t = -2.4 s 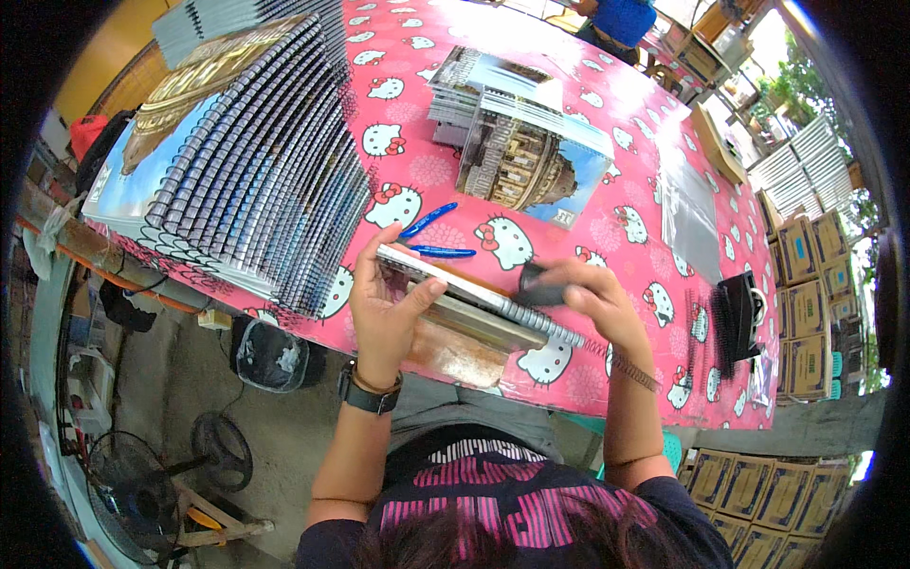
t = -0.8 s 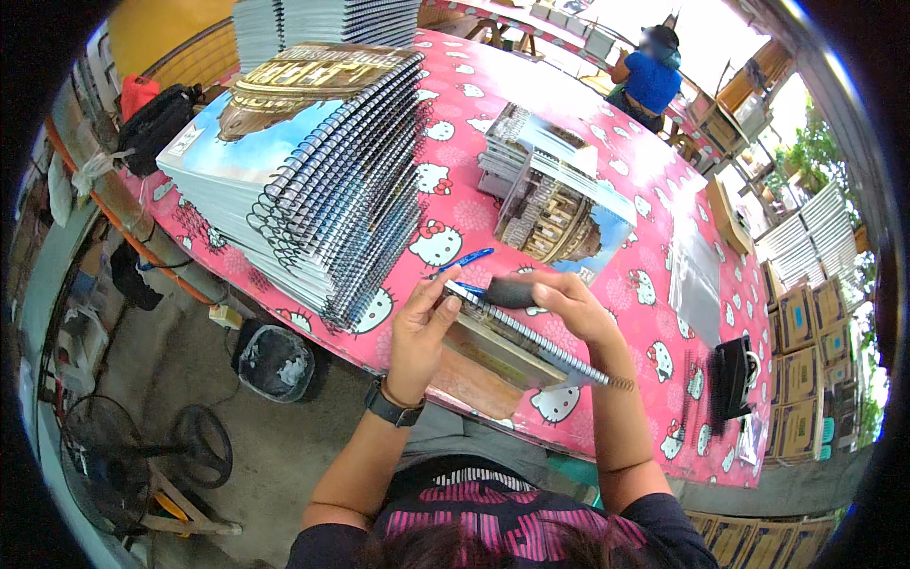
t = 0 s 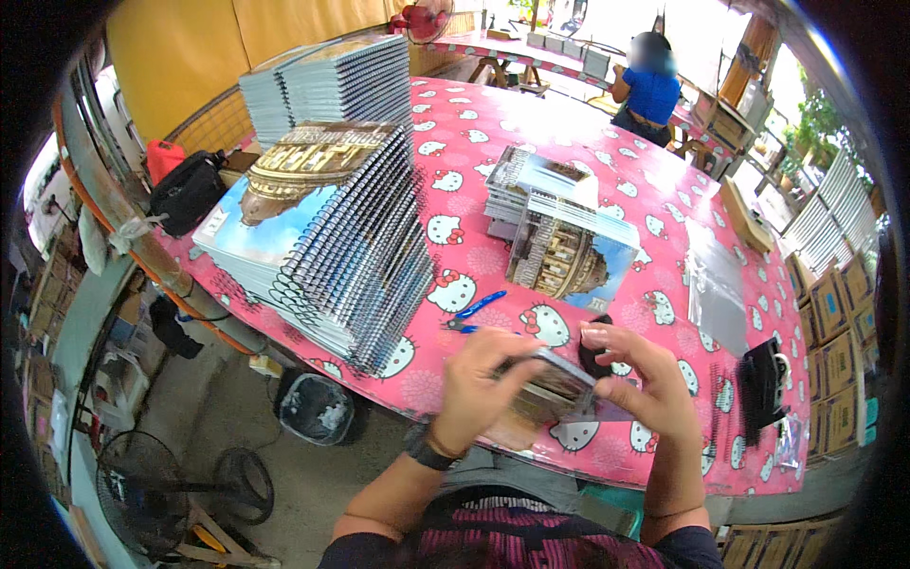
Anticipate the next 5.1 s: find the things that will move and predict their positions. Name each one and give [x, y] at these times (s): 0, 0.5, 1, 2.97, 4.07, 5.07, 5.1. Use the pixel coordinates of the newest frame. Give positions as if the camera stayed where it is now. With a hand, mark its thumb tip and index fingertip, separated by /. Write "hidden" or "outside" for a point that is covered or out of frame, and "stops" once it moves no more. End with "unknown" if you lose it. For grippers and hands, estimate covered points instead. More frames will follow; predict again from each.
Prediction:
notebook with domed building cover: [547, 387] [572, 411] [601, 400] [308, 167] stops
notebook with domed building cover: [572, 256] [572, 256] [572, 256] [574, 259] [539, 357] [462, 364] [462, 363]
left hand: [533, 364]/[534, 343] [580, 393]/[578, 378] [559, 373]/[508, 302] [268, 385]/[210, 359] [483, 341]/[475, 300] [407, 306]/[408, 288] [412, 306]/[414, 289]
right hand: [593, 380]/[590, 336] [586, 400]/[593, 366] [677, 352]/[682, 328] [592, 252]/[599, 221] [585, 412]/[591, 401] [707, 391]/[718, 384] [707, 392]/[718, 385]

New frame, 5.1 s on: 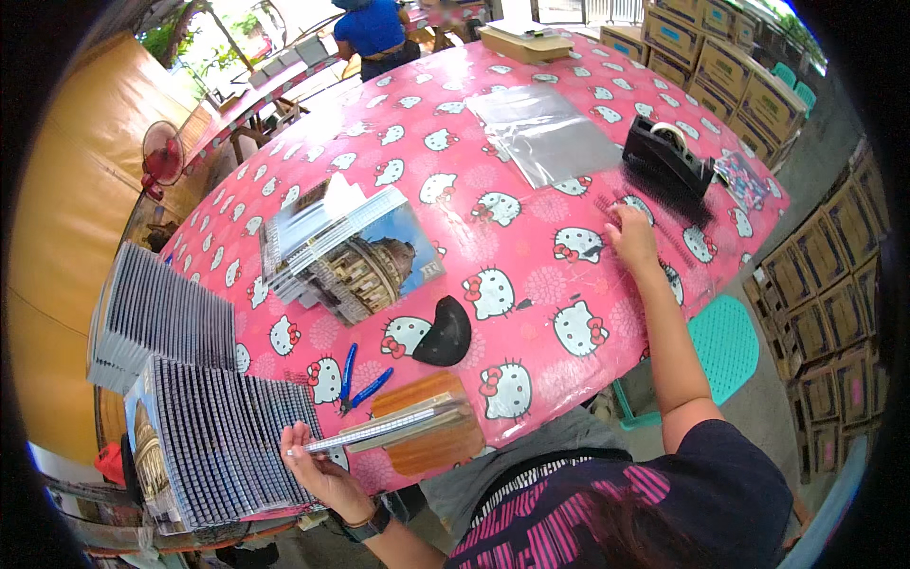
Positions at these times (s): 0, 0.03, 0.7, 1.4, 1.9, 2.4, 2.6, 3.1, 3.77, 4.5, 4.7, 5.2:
notebook with domed building cover: [377, 431] [376, 431] [370, 435] [366, 430] [356, 432] [361, 434] [370, 427] [364, 429] [371, 425] [370, 426] [365, 426] [383, 429]
black rubber pad: [445, 334] [445, 334] [445, 334] [445, 334] [445, 334] [445, 334] [445, 334] [436, 341] [471, 340] [466, 346] [443, 360] [435, 384]
black spiral coil: [626, 230] [625, 227] [593, 274] [427, 404] [408, 420] [421, 424] [420, 420] [439, 427] [441, 431] [451, 413] [469, 399] [404, 441]
left hand: [291, 448]/[286, 428] [293, 444]/[288, 426] [415, 426]/[347, 408] [455, 394]/[423, 377] [433, 417]/[412, 394] [431, 420]/[425, 412] [455, 410]/[446, 394] [466, 404]/[449, 389] [463, 405]/[448, 393] [450, 410]/[441, 396] [452, 412]/[433, 391] [428, 421]/[388, 399]
right hand: [608, 225]/[612, 209] [609, 224]/[613, 208] [582, 233]/[561, 209] [468, 386]/[448, 376] [459, 393]/[439, 388] [478, 401]/[445, 399] [474, 399]/[435, 376] [441, 367]/[430, 314] [477, 374]/[453, 333] [476, 381]/[452, 338] [461, 372]/[434, 352] [440, 393]/[429, 384]

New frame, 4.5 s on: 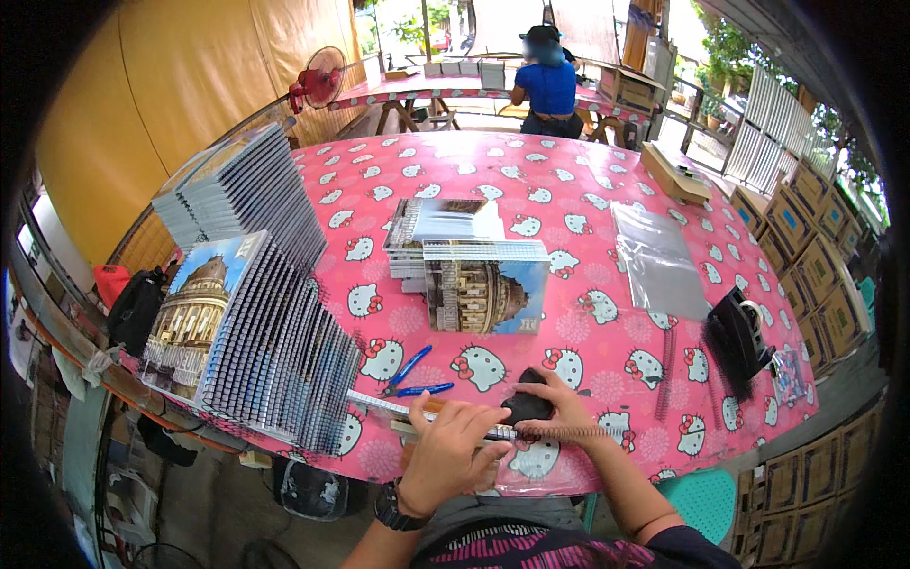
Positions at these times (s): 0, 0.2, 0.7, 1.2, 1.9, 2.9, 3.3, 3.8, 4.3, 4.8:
notebook with domed building cover: [424, 418] [423, 415] [432, 427] [425, 426] [434, 422] [444, 430] [449, 426] [449, 426] [490, 428] [508, 443]
black rubber pad: [528, 400] [512, 400] [506, 413] [486, 396] [472, 387] [440, 381] [427, 376] [451, 366] [542, 369] [542, 369]
black spiral coil: [562, 431] [550, 433] [508, 438] [515, 427] [498, 421] [444, 425] [442, 424] [456, 415] [512, 418] [529, 432]
left hand: [501, 441]/[500, 426] [501, 443]/[498, 418] [472, 441]/[458, 404] [441, 434]/[416, 397] [403, 411]/[373, 377] [395, 408]/[384, 384] [397, 403]/[391, 380] [385, 402]/[382, 383] [477, 412]/[476, 392] [484, 430]/[480, 425]
right hand: [518, 432]/[517, 387] [522, 416]/[501, 390] [506, 423]/[490, 412] [479, 405]/[483, 385] [461, 400]/[476, 369] [447, 385]/[426, 349] [432, 390]/[414, 332] [450, 389]/[445, 330] [516, 434]/[514, 371] [498, 436]/[493, 379]

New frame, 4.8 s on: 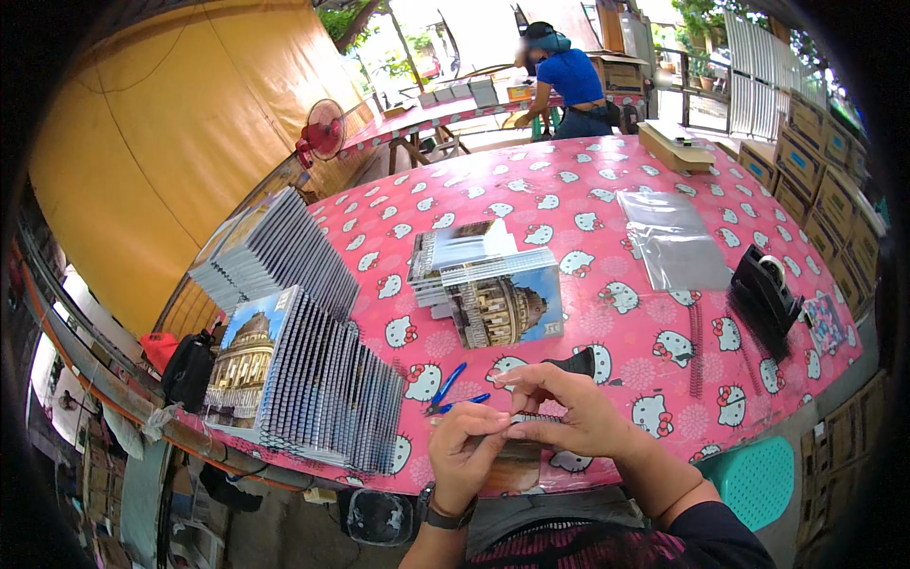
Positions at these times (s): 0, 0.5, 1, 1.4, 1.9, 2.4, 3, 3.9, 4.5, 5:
notebook with domed building cover: [515, 431] [499, 434] [246, 364] [254, 369] [251, 368] [252, 363] [250, 351] stops
notebook with domed building cover: [505, 303] [505, 303] [505, 303] [505, 303] [505, 303] [505, 303] [502, 307] [478, 403] [475, 423] [460, 431]
black spiral coil: [529, 418] [498, 420] [294, 397] [284, 374] [280, 377] [282, 375] [275, 360] stops
left hand: [507, 428]/[502, 423] [518, 425]/[502, 395] [256, 453]/[210, 436] [205, 393]/[211, 387] [190, 402]/[201, 380] [185, 410]/[205, 388] [275, 539]/[278, 517] [417, 416]/[394, 391] [416, 426]/[407, 406] [395, 409]/[396, 396]
right hand: [514, 429]/[501, 379] [521, 422]/[504, 382] [345, 197]/[344, 154] [295, 278]/[294, 272] [292, 271]/[290, 271] [298, 270]/[288, 275] [507, 286]/[497, 259] [561, 430]/[559, 405] [561, 447]/[558, 424] [701, 337]/[711, 323]

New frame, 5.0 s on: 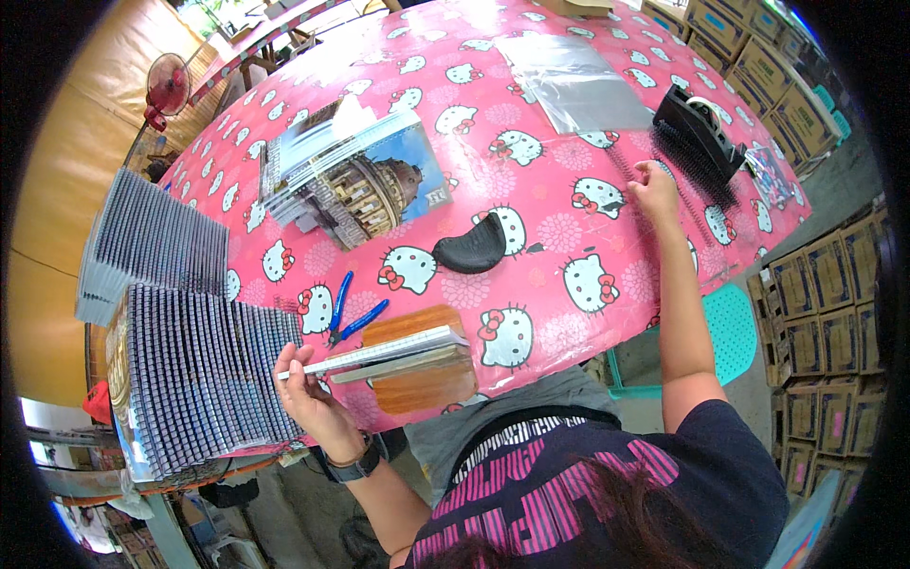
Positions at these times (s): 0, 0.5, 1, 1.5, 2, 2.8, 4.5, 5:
black spiral coil: [633, 185] [585, 238] [492, 307] [480, 324] [467, 349] [488, 337] [476, 322] [463, 332]
left hand: [290, 362]/[288, 344] [327, 363]/[256, 360] [471, 328]/[439, 305] [446, 348]/[436, 334] [443, 362]/[436, 347] [456, 346]/[436, 328] [445, 347]/[430, 321] [448, 344]/[436, 326]
right hand: [629, 183]/[638, 167] [571, 231]/[550, 196] [491, 316]/[466, 301] [476, 330]/[459, 322] [464, 349]/[437, 324] [469, 277]/[461, 242] [489, 327]/[469, 303] [477, 343]/[466, 317]

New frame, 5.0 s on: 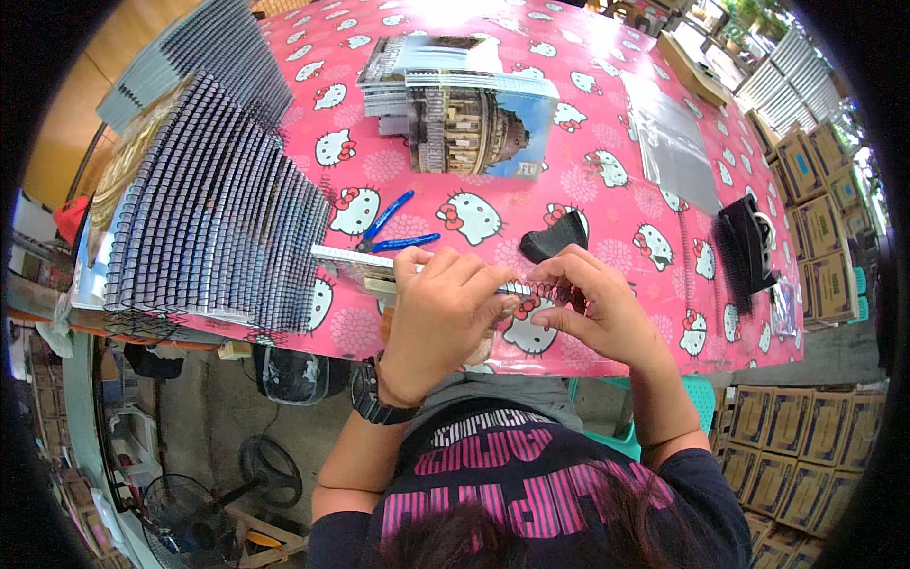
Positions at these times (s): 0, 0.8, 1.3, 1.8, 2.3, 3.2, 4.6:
black spiral coil: [547, 292] [544, 296] [544, 296] [537, 294] [541, 294] [575, 292] [569, 296]
left hand: [505, 300]/[505, 277] [497, 297]/[500, 278] [497, 302]/[503, 278] [499, 299]/[504, 281] [506, 304]/[506, 283] [498, 304]/[501, 276] [472, 277]/[489, 262]
right hand: [538, 310]/[536, 282] [536, 305]/[534, 287] [537, 302]/[533, 279] [532, 305]/[529, 285] [529, 308]/[529, 286] [574, 256]/[576, 208] [544, 266]/[556, 218]

